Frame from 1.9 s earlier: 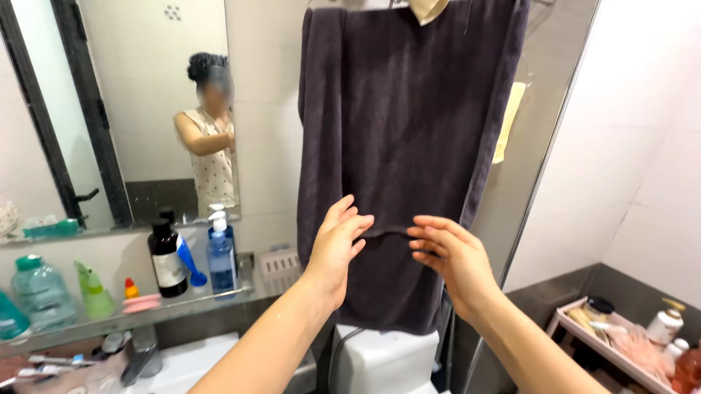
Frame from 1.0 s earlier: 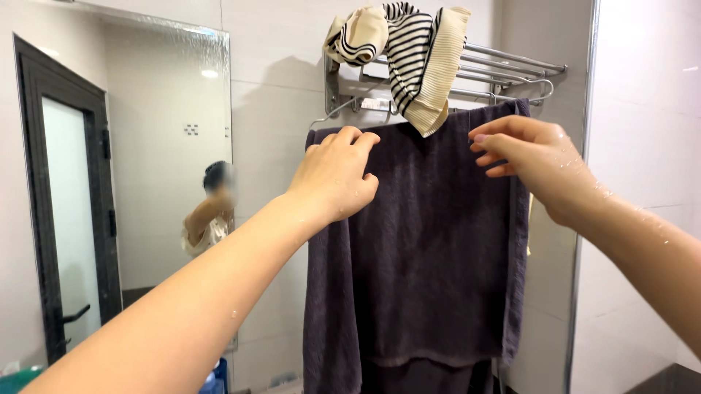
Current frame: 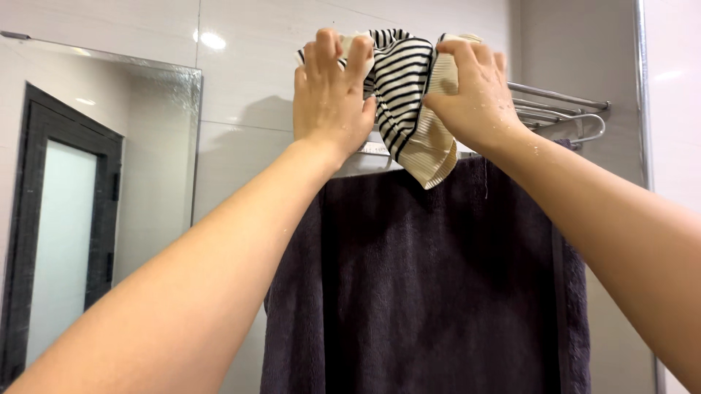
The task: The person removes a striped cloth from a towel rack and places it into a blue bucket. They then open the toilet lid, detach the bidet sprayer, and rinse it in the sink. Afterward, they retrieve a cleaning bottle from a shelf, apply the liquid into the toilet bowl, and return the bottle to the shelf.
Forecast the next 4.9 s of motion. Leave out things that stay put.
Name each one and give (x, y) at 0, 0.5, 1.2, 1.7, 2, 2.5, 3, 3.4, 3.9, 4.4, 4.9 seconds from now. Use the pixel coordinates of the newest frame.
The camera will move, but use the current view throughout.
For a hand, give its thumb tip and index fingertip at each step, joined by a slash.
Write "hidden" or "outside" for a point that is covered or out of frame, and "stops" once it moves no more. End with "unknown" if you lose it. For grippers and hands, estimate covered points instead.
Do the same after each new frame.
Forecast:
cream and black striped cloth: (403, 93) (408, 85) (438, 43) hidden hidden hidden hidden outside outside outside outside
left hand: (364, 99)/(366, 44) (334, 87)/(338, 76) (359, 53)/(357, 46) (409, 196)/(414, 168) (444, 295)/(388, 145) outside/(386, 269) outside outside outside outside outside
right hand: (429, 102)/(440, 45) (437, 98)/(438, 50) (432, 32)/(451, 73) (419, 135)/(408, 166) (428, 150)/(416, 193) (450, 283)/(433, 315) outside outside outside outside outside

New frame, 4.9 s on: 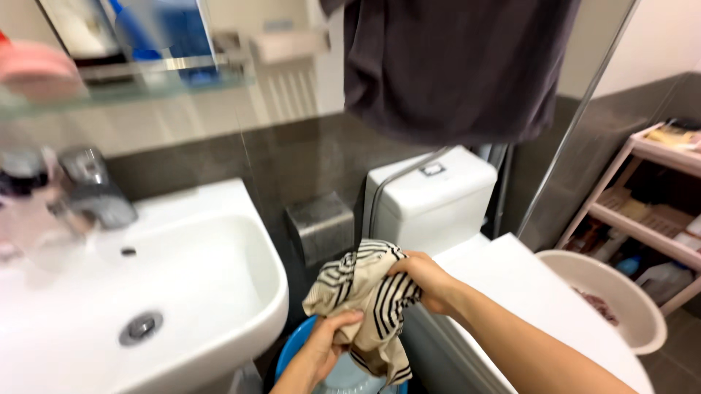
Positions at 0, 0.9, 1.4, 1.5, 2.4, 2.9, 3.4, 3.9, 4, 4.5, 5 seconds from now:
cream and black striped cloth: (367, 301) (318, 339) (308, 368) (307, 370) (299, 369) (308, 367) (344, 359) (345, 357) (339, 354) (329, 363) (308, 359)
light blue plastic basin: (348, 378) (348, 378) (367, 364) (366, 360) (365, 349) (372, 327) (359, 301) (359, 303) (362, 304) (365, 320) (362, 350)
light grey garment: hidden outside outside outside outside outside outside (383, 392) (384, 381) (375, 390) outside
left hand: (356, 313)/(359, 302) (301, 352)/(307, 336) (295, 378)/(300, 359) (297, 383)/(302, 365) (286, 386)/(288, 368) (302, 377)/(302, 362) outside/(395, 364) (394, 391)/(399, 383) (372, 375)/(375, 368) (368, 370)/(367, 365) (309, 374)/(300, 366)
right hand: (392, 269)/(377, 261) (379, 337)/(379, 331) outside outside (366, 384)/(359, 378) (387, 314)/(385, 311) (378, 298)/(375, 299) (373, 307)/(371, 308) (373, 310)/(371, 312) (368, 348)/(365, 344) outside

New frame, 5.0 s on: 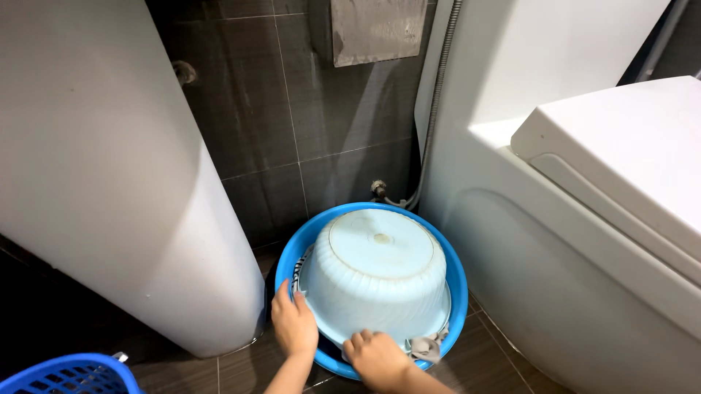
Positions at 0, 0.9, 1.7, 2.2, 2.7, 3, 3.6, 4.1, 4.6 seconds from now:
white toilet lid with seat: (624, 164) (624, 164) (624, 164) (624, 164) (624, 164) (624, 164) (624, 164) (624, 164) outside
left hand: (297, 293)/(285, 281) (433, 243)/(430, 169) unknown
right hand: (362, 365)/(359, 351) (588, 246)/(543, 229) unknown

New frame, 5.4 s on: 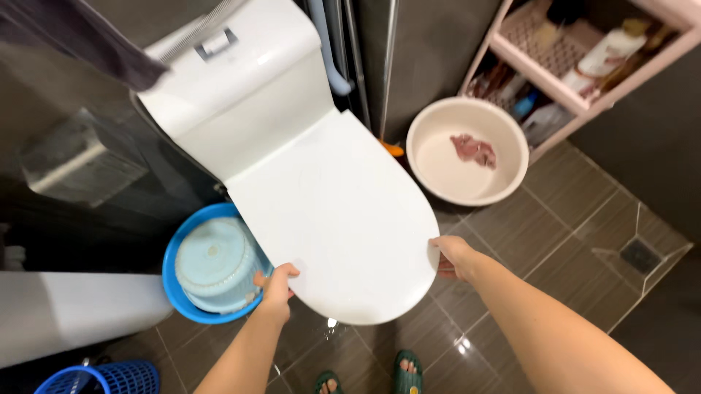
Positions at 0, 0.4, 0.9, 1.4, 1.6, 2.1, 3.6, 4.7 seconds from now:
white toilet lid with seat: (340, 224) (327, 205) (289, 162) (271, 115) (250, 91) (258, 88) (259, 25) outside
left hand: (295, 270)/(260, 273) (245, 241)/(246, 250) (203, 195)/(211, 209) (183, 176)/(200, 188) (168, 160)/(185, 178) (166, 157)/(178, 148) (248, 49)/outside outside
right hand: (432, 239)/(427, 249) (423, 185)/(424, 198) (374, 94)/(370, 106) (329, 34)/(331, 65) (313, 12)/(316, 40) (307, 4)/(306, 24) (417, 7)/(407, 4) outside

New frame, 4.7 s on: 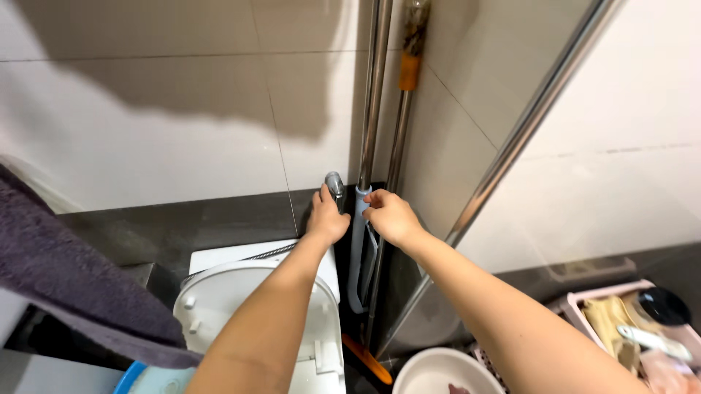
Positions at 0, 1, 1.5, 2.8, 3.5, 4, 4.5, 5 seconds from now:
chrome bidet sprayer: (335, 186) (329, 191) (326, 189) (327, 186) (316, 183) (319, 186) (330, 191) (329, 190)
left hand: (346, 216)/(321, 184) (346, 199)/(327, 196) (336, 200)/(323, 194) (335, 193)/(330, 193) (330, 187)/(324, 188) (332, 192)/(327, 196) (330, 196)/(324, 192) (334, 209)/(321, 193)
right hand: (366, 213)/(368, 200) (369, 205)/(367, 195) (358, 215)/(358, 205) (351, 215)/(352, 205) (350, 218)/(349, 205) (323, 209)/(323, 190) (326, 222)/(336, 204) (346, 216)/(346, 195)

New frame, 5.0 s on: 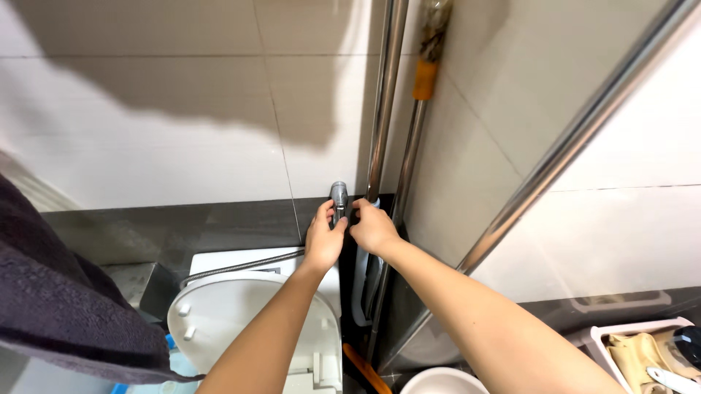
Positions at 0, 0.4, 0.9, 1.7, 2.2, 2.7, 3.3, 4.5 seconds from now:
chrome bidet sprayer: (340, 200) (341, 200) (349, 190) (342, 194) (340, 199) (340, 203) (344, 214) (350, 217)
left hand: (344, 221)/(331, 202) (350, 232)/(333, 206) (354, 216)/(348, 216) (349, 218)/(342, 213) (345, 226)/(341, 212) (338, 247)/(342, 238) (354, 239)/(344, 240) (353, 232)/(338, 224)
right hand: (356, 229)/(358, 205) (343, 208)/(356, 201) (333, 199)/(354, 195) (328, 203)/(353, 199) (329, 208)/(352, 200) (348, 208)/(341, 195) (362, 203)/(350, 208) (356, 207)/(345, 216)

